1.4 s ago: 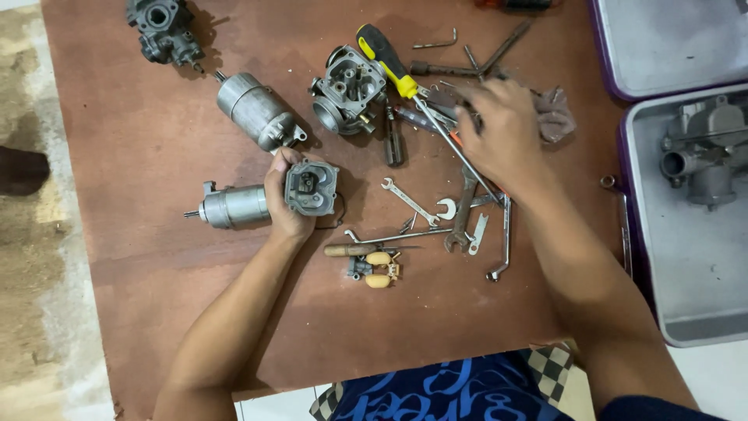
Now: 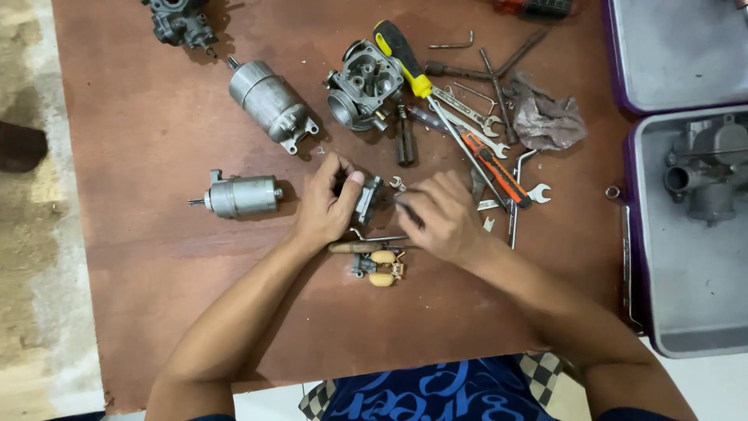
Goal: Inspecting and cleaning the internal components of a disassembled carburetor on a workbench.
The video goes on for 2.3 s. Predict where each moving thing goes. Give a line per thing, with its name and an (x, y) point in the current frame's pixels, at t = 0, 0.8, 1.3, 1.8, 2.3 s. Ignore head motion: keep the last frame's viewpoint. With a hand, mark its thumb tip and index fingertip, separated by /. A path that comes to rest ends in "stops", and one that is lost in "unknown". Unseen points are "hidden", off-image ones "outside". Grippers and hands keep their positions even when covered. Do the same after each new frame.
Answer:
small black-handled screwdriver: (410, 214) (416, 206) (420, 200) (411, 191) hidden
left hand: (362, 176)/(357, 178) (388, 199)/(377, 176) (362, 174)/(370, 178) (360, 172)/(355, 195) (358, 174)/(351, 197)
right hand: (398, 203)/(400, 199) (385, 215)/(398, 216) (411, 209)/(397, 199) (409, 195)/(381, 183) (400, 194)/(382, 185)

